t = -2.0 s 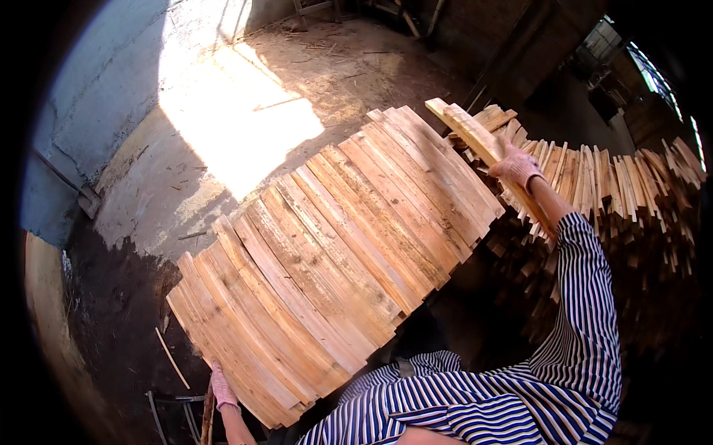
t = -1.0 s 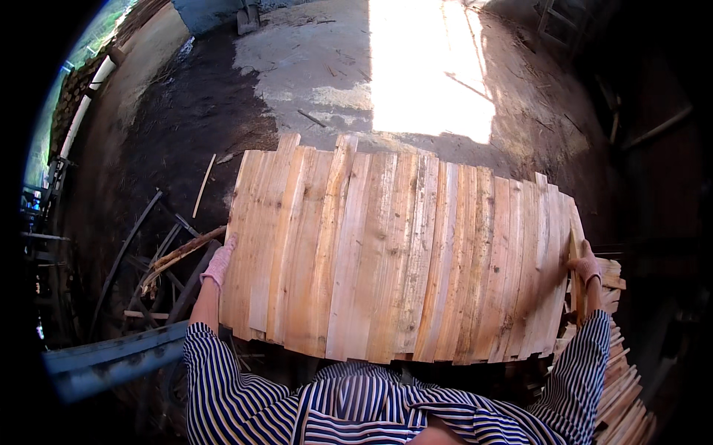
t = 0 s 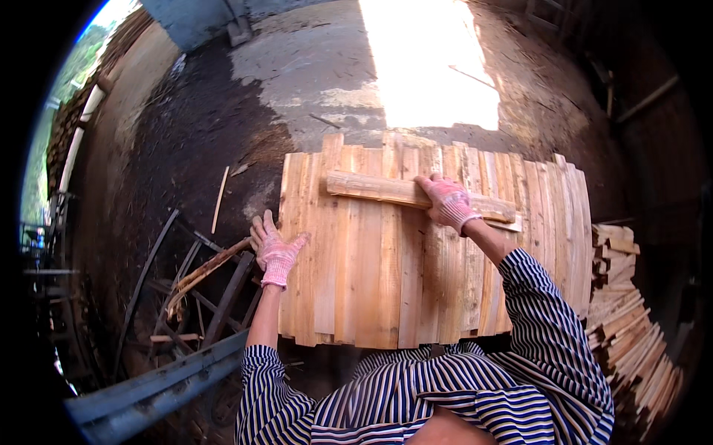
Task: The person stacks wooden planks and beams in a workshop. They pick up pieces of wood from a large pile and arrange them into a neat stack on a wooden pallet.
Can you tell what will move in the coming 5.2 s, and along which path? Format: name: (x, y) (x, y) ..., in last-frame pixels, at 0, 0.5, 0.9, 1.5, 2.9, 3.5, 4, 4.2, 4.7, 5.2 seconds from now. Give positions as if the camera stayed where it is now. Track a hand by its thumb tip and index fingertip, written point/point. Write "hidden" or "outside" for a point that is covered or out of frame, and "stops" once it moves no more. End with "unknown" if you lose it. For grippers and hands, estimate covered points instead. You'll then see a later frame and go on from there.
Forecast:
long wooden slat pair: (421, 196) (413, 169) (425, 182) (425, 182) (425, 182) (425, 182) (425, 182) (425, 182) (391, 160) (408, 153)
thick wooden slat pair: hidden hidden hidden hidden (627, 282) (593, 303) (561, 224) (530, 207) (530, 188) (541, 189)
left hand: (307, 234)/(273, 211) (303, 199)/(304, 169) (311, 198)/(310, 164) (567, 228)/(582, 210) (613, 298)/(602, 291) (603, 275)/(598, 277) (539, 223)/(523, 213) (422, 193)/(382, 166) (336, 178)/(349, 147) (338, 177)/(353, 141)
right hand: (433, 209)/(421, 183) (381, 180)/(373, 166) (500, 226)/(518, 197) (606, 230)/(611, 256) (615, 300)/(612, 295) (585, 364)/(576, 342) (572, 249)/(574, 217) (547, 221)/(538, 194) (544, 194)/(533, 175) (538, 194)/(538, 173)

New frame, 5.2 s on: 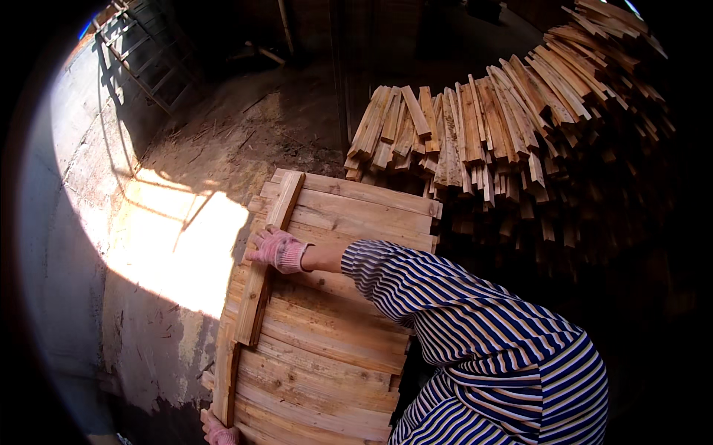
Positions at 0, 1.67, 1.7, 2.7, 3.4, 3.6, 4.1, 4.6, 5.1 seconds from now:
thick wooden slat pair: (269, 256) (286, 213) stops
pale wooden slats: hidden (404, 155) (410, 157) (413, 160) (234, 262) (221, 284) (303, 432) outside (343, 399)
flat pale wooden slats: hidden (418, 145) (424, 146) (435, 151) (271, 231) (249, 254) (357, 287) (392, 301) (386, 281)
left hand: (234, 430)/(207, 409) (422, 181)/(404, 170) (418, 171)/(404, 165) (444, 201)/(417, 183) (304, 279)/(295, 263) (285, 309)/(272, 288) outside outside (351, 444)/(315, 438)
right hand: (273, 261)/(251, 256) (417, 144)/(406, 159) (424, 145)/(410, 158) (445, 162)/(424, 164) (330, 302)/(300, 256) (323, 317)/(289, 268) (402, 259)/(361, 249) (410, 278)/(382, 284) (397, 267)/(377, 272)

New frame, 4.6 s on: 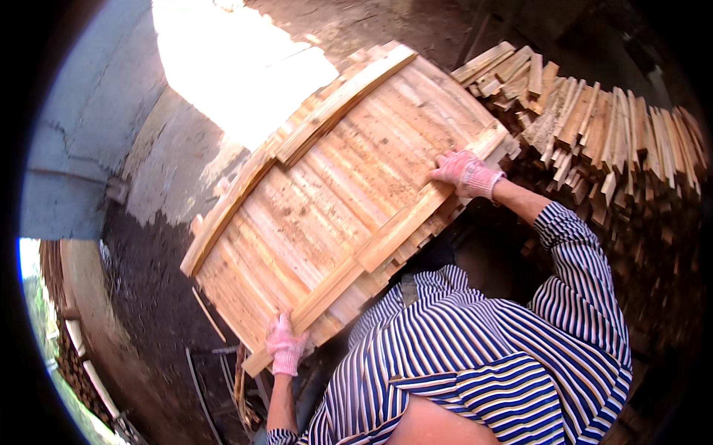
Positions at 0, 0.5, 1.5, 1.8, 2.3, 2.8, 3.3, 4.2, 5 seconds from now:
pale wooden slats: (305, 315) (299, 330) stops
flat pale wooden slats: (432, 198) (442, 178) hidden hidden hidden hidden hidden hidden (445, 176)
left hand: (309, 332)/(290, 311) (309, 313)/(282, 289) unknown
right hand: (460, 188)/(433, 178) (454, 173)/(434, 166) (634, 170)/(658, 158) unknown

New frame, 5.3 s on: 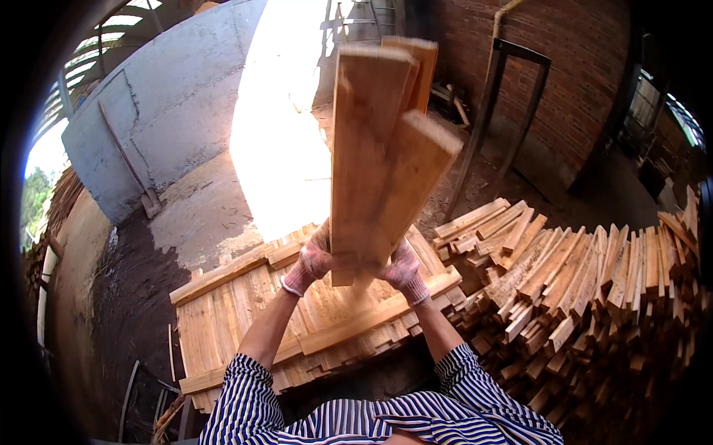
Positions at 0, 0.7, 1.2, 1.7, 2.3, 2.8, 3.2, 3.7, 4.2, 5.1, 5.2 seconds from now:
bundle of wide wooden planks: (377, 172) (232, 307) hidden hidden hidden hidden hidden hidden hidden hidden hidden
left hand: (353, 258)/(356, 223) (221, 312)/(225, 303) (216, 288)/(209, 279) (429, 232)/(435, 208) unknown
right hand: (369, 267)/(386, 221) (231, 317)/(249, 282) (230, 333)/(231, 297) (608, 279)/(645, 261) unknown

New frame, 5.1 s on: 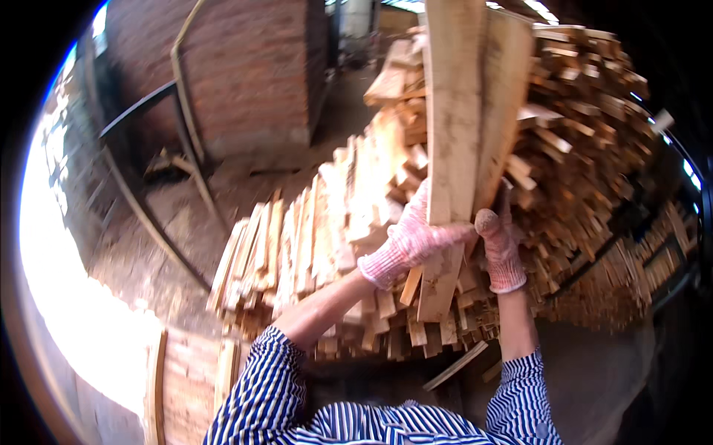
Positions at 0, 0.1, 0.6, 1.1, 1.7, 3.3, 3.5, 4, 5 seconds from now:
bundle of wooden planks: (468, 150) (432, 165) (111, 370) (127, 386) (167, 404) hidden hidden (166, 403) (166, 403)
bundle of narrow wooden planks: hidden hidden hidden hidden (369, 65) (399, 113) (410, 144) (297, 223) (120, 441)
left hand: (472, 233)/(446, 174) (436, 264)/(402, 192) (74, 333)/(72, 298) (155, 411)/(138, 396) (158, 398)/(154, 404) (358, 87)/(398, 108) (392, 130)/(393, 138) (293, 232)/(279, 204) outside
right hand: (475, 216)/(489, 174) (439, 235)/(457, 191) (88, 337)/(78, 267) (155, 405)/(140, 386) (176, 413)/(171, 394) (354, 239)/(378, 192) (395, 207)/(436, 147) (319, 283)/(350, 234) outside/(134, 437)

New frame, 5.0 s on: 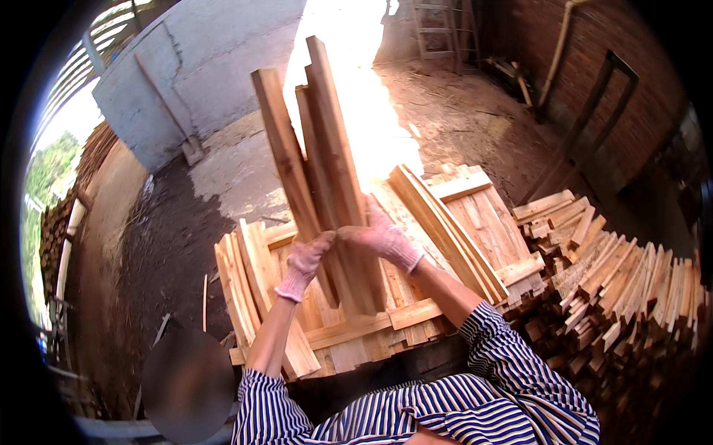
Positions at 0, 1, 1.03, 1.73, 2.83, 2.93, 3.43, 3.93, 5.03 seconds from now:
bundle of narrow wooden planks: (325, 189) hidden hidden hidden hidden hidden hidden (407, 343) (407, 343)
bundle of mixed wooden planks: hidden hidden hidden hidden hidden hidden (674, 322) (685, 329) (549, 275)
left hand: (321, 247)/(329, 237) (667, 202)/(663, 200) (679, 203)/(675, 205) unknown

